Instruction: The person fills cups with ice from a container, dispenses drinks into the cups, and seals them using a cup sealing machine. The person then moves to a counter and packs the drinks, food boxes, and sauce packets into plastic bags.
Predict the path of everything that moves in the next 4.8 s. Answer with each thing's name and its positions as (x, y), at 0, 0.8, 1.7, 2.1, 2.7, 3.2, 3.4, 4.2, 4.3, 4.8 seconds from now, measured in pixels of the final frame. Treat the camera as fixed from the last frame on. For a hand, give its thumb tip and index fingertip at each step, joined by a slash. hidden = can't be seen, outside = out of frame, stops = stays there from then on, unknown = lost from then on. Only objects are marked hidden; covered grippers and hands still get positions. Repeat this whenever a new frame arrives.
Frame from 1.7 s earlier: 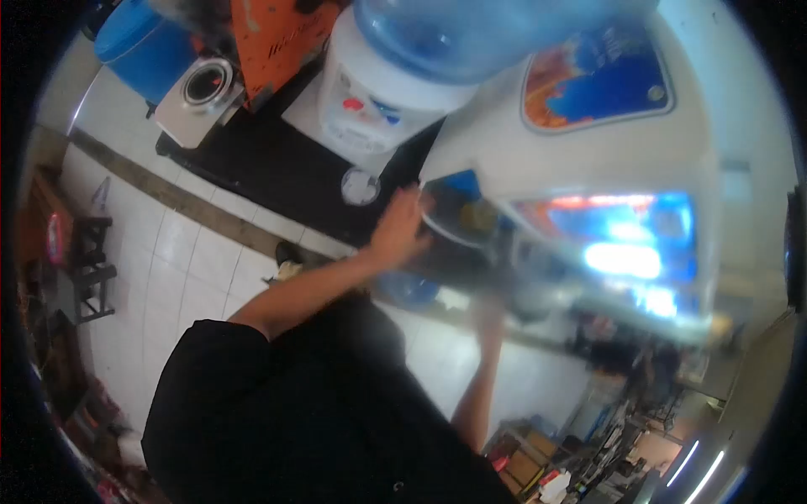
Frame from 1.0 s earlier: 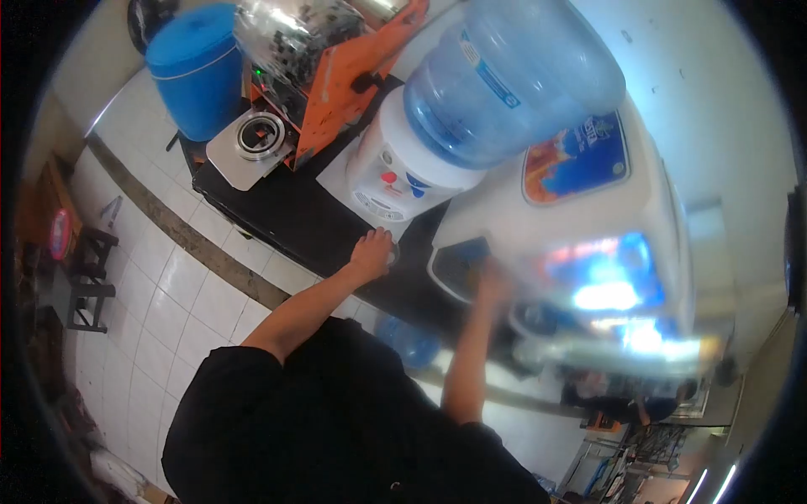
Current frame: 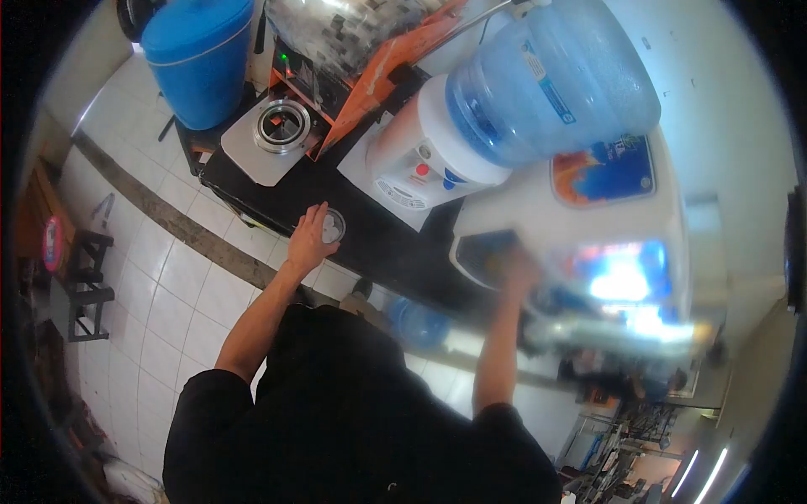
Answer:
clear plastic cup of brown iced tea: (329, 227) (337, 227) (438, 247) (466, 249) (459, 266) (447, 268) (444, 268) (410, 241) stops
small clear pouring cup: hidden hidden hidden hidden (477, 268) (464, 267) (460, 268) hidden hidden hidden
left hand: (334, 245)/(324, 204) (346, 247)/(331, 207) (436, 269)/(438, 222) (462, 266)/(471, 222) (457, 278)/(474, 231) (437, 283)/(457, 240) (433, 279)/(452, 237) (405, 254)/(416, 213) (404, 254)/(415, 214) (399, 256)/(403, 220)
right hand: (509, 248)/(519, 253) (519, 251)/(520, 246) (514, 247)/(522, 253) (511, 250)/(525, 256) (481, 279)/(497, 263) (462, 281)/(468, 261) (457, 281)/(464, 261) (518, 250)/(519, 251) stops

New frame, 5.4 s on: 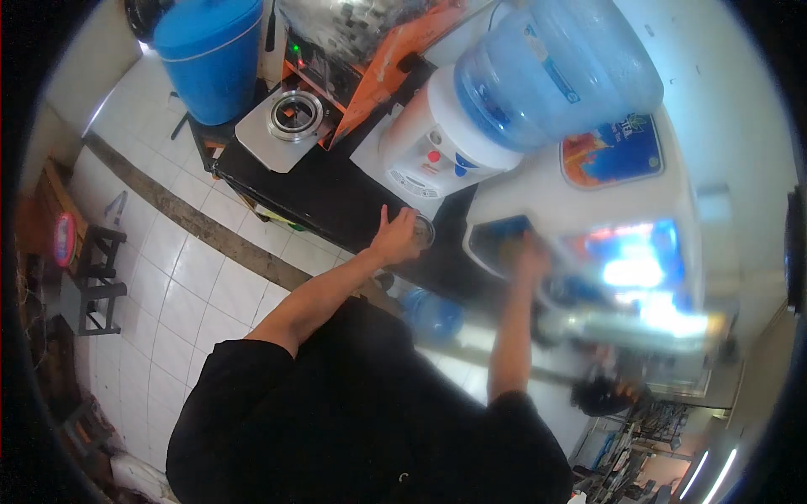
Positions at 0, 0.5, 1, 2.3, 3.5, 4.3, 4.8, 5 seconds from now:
clear plastic cup of brown iced tea: (420, 233) (448, 236) (450, 239) (298, 90) (313, 123) hidden hidden hidden
small clear pouring cup: hidden (515, 245) (474, 240) hidden hidden hidden hidden hidden
cup sealer lever with black grip: hidden hidden hidden hidden (466, 36) (410, 62) (368, 87) (361, 96)
left hand: (415, 251)/(417, 212) (445, 254)/(458, 204) (448, 256)/(463, 204) (301, 111)/(301, 58) outside (322, 18)/outside (322, 22)/outside (316, 27)/outside
right hand: (527, 234)/(532, 236) (505, 249)/(516, 242) (475, 255)/(480, 230) (441, 257)/(465, 261) (251, 139)/(282, 162) outside (293, 127)/(279, 130) (282, 144)/(270, 143)

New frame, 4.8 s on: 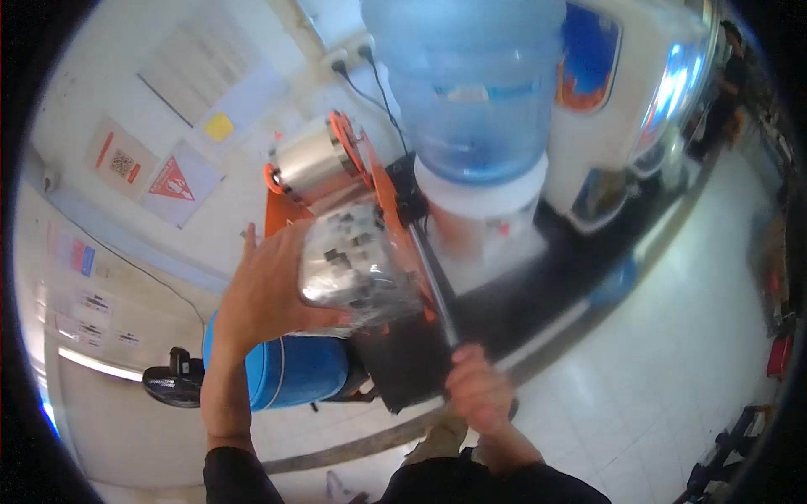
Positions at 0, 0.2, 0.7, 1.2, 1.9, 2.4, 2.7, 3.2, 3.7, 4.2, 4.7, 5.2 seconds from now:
clear plastic cup of brown iced tea: hidden hidden hidden hidden (398, 336) (471, 321) (496, 295) (489, 297) stops
clear plastic cup of yellow drink: (608, 192) (608, 192) (608, 192) (608, 192) (608, 192) (608, 192) (608, 210) (606, 265) (367, 357) (381, 363) (360, 353) (360, 353)
metal sliding tray of the cup sealer: hidden hidden hidden (395, 321) (410, 347) (403, 349) (403, 349) (403, 349) (403, 349) (403, 349) (395, 328) hidden
cup sealer lever with black grip: (436, 290) (440, 297) (374, 115) stops
left hand: (345, 320)/(309, 223) (349, 328)/(313, 232) (322, 284)/(308, 223) (247, 301)/(231, 276) (410, 360)/(374, 325) (489, 332)/(461, 293) (510, 300)/(483, 277) (459, 354)/(444, 321) (342, 306)/(313, 226) (304, 267)/(293, 195) (332, 319)/(293, 219) (332, 318)/(287, 218)
right hand: (473, 407)/(455, 409) (479, 419)/(458, 416) (389, 161)/(390, 135) (412, 347)/(409, 334) (442, 321)/(417, 322) (610, 203)/(626, 185) (605, 183)/(607, 165) (599, 284)/(604, 241) (367, 367)/(373, 329) (383, 361)/(401, 335) (412, 352)/(412, 346) (426, 171)/(437, 144)

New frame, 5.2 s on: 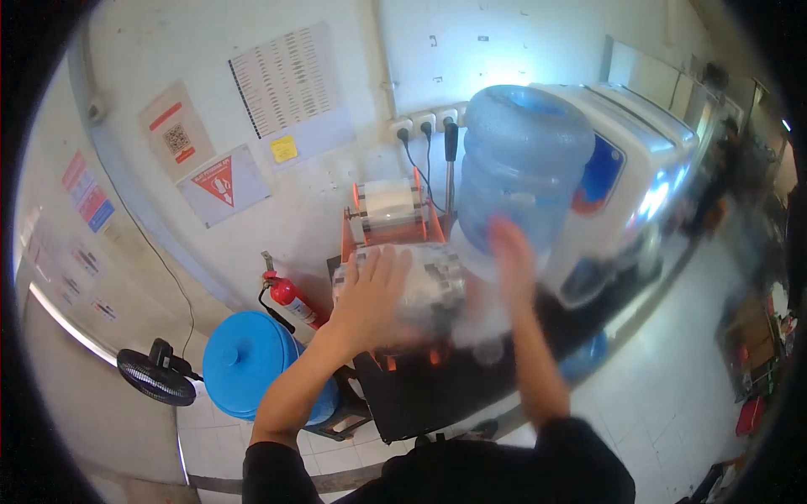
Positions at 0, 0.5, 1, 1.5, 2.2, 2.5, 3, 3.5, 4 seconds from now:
clear plastic cup of brown iced tea: (488, 350) (488, 350) (488, 350) (488, 350) (488, 350) (488, 350) (495, 347) (552, 492) outside
clear plastic cup of yellow drink: (416, 366) (416, 366) (416, 366) (416, 366) (416, 366) (415, 372) (431, 403) (518, 453) outside
metal sliding tray of the cup sealer: hidden hidden hidden hidden (413, 385) (421, 384) (452, 378) hidden hidden
cup sealer lever with black grip: (450, 170) (480, 317) (477, 341) (450, 183) (450, 183) (450, 183) (450, 183) hidden hidden
left hand: (412, 333)/(402, 253) (425, 322)/(403, 257) (434, 328)/(413, 264) (425, 318)/(388, 256) (371, 383)/(367, 366) (420, 391)/(400, 360) (430, 412)/(409, 374) (542, 453)/(535, 455) outside
right hand: (489, 243)/(496, 226) (504, 335)/(488, 342) (509, 394)/(489, 391) (493, 293)/(491, 275) (440, 417)/(428, 408) (421, 386)/(423, 370) (491, 349)/(497, 331) (565, 501)/(566, 487) unknown

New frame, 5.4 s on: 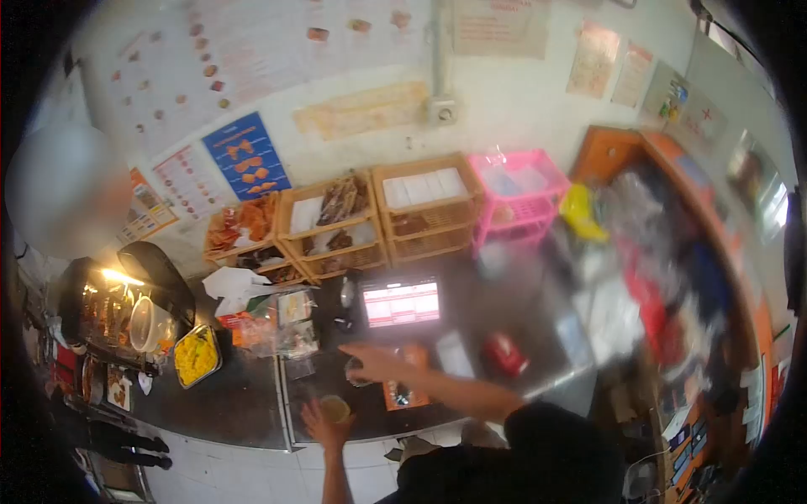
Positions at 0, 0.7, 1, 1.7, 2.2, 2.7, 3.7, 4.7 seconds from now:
clear plastic cup of yellow drink: (333, 411) (346, 396) (346, 396) (327, 411) (334, 409) stops
pack of clear plastic bags: (514, 180) (514, 180) (514, 180) (507, 177) (501, 175) (507, 220) (512, 249) (514, 339)
left hand: (347, 415)/(313, 399) (513, 230)/(478, 209) (463, 288)/(455, 275) (321, 406)/(298, 395) (400, 411)/(377, 408) (473, 223)/(493, 213) (502, 278)/(496, 271) (458, 333)/(463, 329)
right hand: (350, 372)/(348, 350) (518, 142)/(508, 141) (466, 266)/(459, 249) (457, 167)/(457, 167) (507, 184)/(505, 185) (519, 241)/(503, 228) (498, 221)/(495, 211) (499, 334)/(498, 333)

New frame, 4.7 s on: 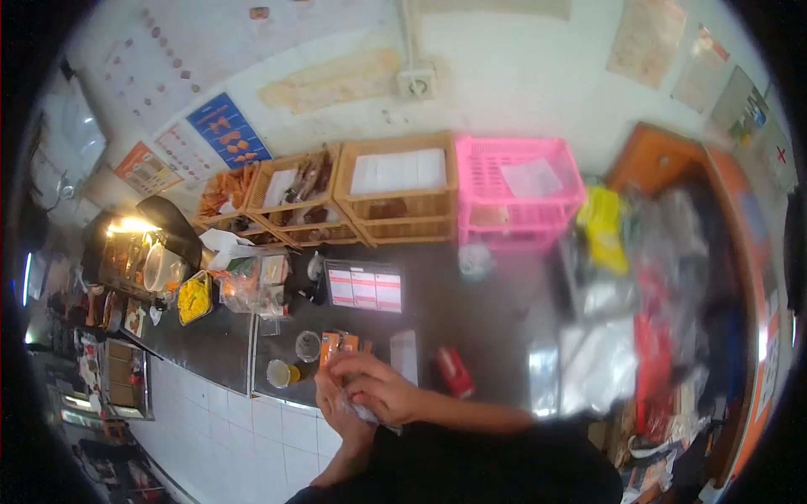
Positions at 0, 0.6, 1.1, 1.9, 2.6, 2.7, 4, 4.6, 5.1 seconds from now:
pack of clear plastic bags: (359, 406) (366, 425) (374, 419) (334, 391) (349, 353) (356, 350) (417, 346) (533, 168) (533, 168)
single clear plastic bag: hidden hidden hidden hidden (400, 429) (416, 420) (400, 436) (474, 416) (321, 418)
left hand: (321, 369)/(337, 364) (299, 381)/(329, 382) (312, 403)/(320, 412) (294, 406)/(310, 384) (303, 357)/(323, 334) (305, 355)/(328, 330) (400, 356)/(404, 351) (469, 357)/(488, 320) (322, 424)/(306, 395)
right hand: (349, 392)/(348, 391) (345, 439)/(346, 417) (354, 447)/(333, 430) (343, 428)/(333, 418) (422, 403)/(422, 394) (429, 383)/(427, 370) (429, 478)/(427, 477) (505, 366)/(507, 378) (300, 387)/(305, 388)

